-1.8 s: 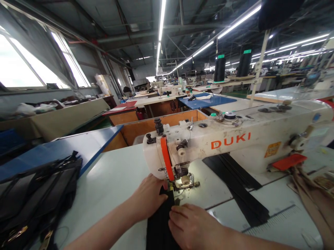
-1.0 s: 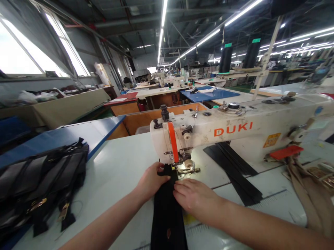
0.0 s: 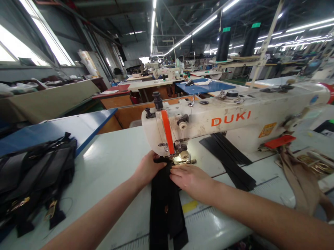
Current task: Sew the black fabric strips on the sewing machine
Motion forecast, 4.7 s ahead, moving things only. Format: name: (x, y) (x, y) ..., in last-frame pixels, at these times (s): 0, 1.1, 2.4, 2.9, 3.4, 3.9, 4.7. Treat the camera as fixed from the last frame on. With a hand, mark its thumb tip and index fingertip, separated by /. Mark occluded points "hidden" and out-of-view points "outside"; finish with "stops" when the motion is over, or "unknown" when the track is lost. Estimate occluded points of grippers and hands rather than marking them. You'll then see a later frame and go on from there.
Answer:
black fabric panel with gold zipper: (166, 203) (168, 210) (162, 215) (172, 208) (173, 208) (168, 208) (169, 209)
left hand: (164, 162)/(162, 158) outside/(188, 237) (177, 247)/(185, 246) outside/(184, 239) outside/(186, 238) outside/(188, 239) (178, 192)/(175, 171)
right hand: (174, 181)/(171, 180) outside outside outside/(191, 249) outside outside outside

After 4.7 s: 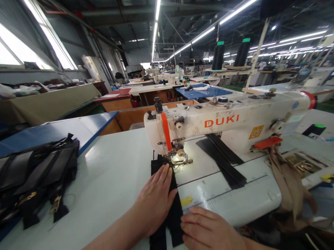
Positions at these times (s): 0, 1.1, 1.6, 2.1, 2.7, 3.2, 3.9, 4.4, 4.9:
black fabric panel with gold zipper: (166, 201) (164, 197) (164, 184) (162, 167) (158, 157) (142, 184) (138, 129) hidden hidden
left hand: (175, 190)/(172, 171) (170, 249)/(182, 235) (170, 229)/(178, 216) (167, 189)/(172, 183) (166, 167)/(168, 164) (141, 223)/(148, 200) (123, 169)/(120, 157) unknown
right hand: (187, 239)/(183, 242) (189, 248)/(182, 243) (183, 226)/(180, 226) (175, 189)/(176, 189) (176, 177)/(174, 180) (178, 181)/(175, 188) (182, 181)/(177, 188) (181, 181)/(175, 187) (182, 179)/(180, 185)

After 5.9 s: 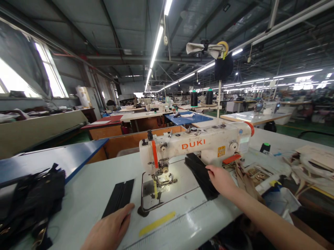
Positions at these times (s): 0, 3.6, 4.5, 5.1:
black fabric panel with gold zipper: (118, 201) outside outside (151, 239)
narrow black fabric strip: (201, 177) (135, 223) (153, 234) (161, 229)
left hand: (127, 214)/(133, 207) outside outside/(121, 244) (147, 224)/(160, 210)
right hand: (210, 172)/(205, 169) outside outside/(146, 224) (156, 246)/(146, 226)

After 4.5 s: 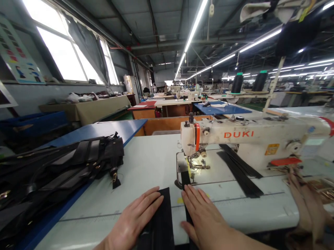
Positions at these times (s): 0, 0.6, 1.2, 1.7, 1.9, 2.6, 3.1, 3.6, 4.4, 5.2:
black fabric panel with gold zipper: (159, 221) (186, 206) (186, 199) (186, 197) (186, 196) (186, 195) (185, 196) (186, 198) (186, 204) (187, 209)
narrow black fabric strip: (188, 201) (196, 201) (196, 196) (196, 194) (196, 193) (195, 193) (195, 193) (196, 195) (197, 201) (198, 208)
left hand: (153, 215)/(166, 199) (184, 193)/(195, 185) (185, 190)/(195, 183) (184, 189)/(193, 181) (183, 187)/(193, 181) (183, 188)/(192, 181) (184, 188)/(193, 182) (184, 190)/(193, 183) (183, 192)/(194, 184) (184, 197)/(195, 185)
right hand: (182, 220)/(181, 192) (189, 212)/(181, 194) (192, 212)/(182, 199) (193, 210)/(182, 199) (192, 209)/(182, 199) (191, 210)/(182, 198) (191, 210)/(182, 199) (191, 211)/(182, 200) (202, 217)/(197, 201) (193, 191)/(192, 191)

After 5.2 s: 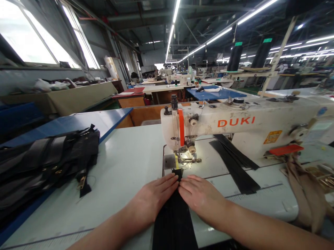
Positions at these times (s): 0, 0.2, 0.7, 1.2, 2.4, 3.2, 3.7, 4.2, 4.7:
black fabric panel with gold zipper: (172, 217) (172, 208) (170, 193) (169, 192) (172, 190) stops
narrow black fabric strip: (185, 217) (185, 208) (182, 194) (181, 193) (183, 196) stops
left hand: (169, 202)/(182, 186) (169, 196)/(182, 180) (171, 182)/(181, 168) (171, 178)/(180, 166) (170, 232)/(187, 222) (167, 228)/(186, 223) (172, 231)/(190, 225) (166, 231)/(189, 226) (175, 242)/(191, 227)
right hand: (181, 193)/(179, 192) (180, 186)/(179, 187) (181, 175)/(179, 176) (181, 173)/(179, 174) (194, 201)/(185, 199) (200, 247)/(190, 241) (199, 243)/(190, 238) (199, 244)/(191, 237) (206, 248)/(193, 239)

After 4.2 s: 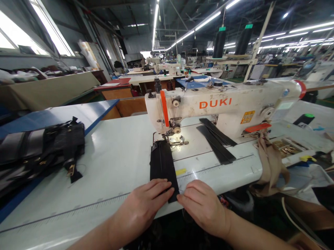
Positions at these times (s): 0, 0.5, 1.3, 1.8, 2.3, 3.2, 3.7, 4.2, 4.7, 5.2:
black fabric panel with gold zipper: (161, 167) (161, 168) (161, 168) (160, 174) (160, 175) (162, 160) (163, 156) (161, 159) (162, 158) (162, 156)
narrow black fabric strip: (171, 171) (171, 171) (171, 170) (170, 176) (170, 175) (167, 166) (168, 161) stops
left hand: (156, 198)/(176, 192) (163, 205)/(177, 193) (167, 204)/(177, 194) (169, 161)/(170, 153) (169, 157)/(167, 147) (164, 170)/(168, 152) (159, 169)/(167, 153) stops
right hand: (183, 202)/(177, 200) (188, 204)/(178, 201) (182, 204)/(175, 192) (178, 201)/(175, 195) (176, 189)/(171, 186) unknown

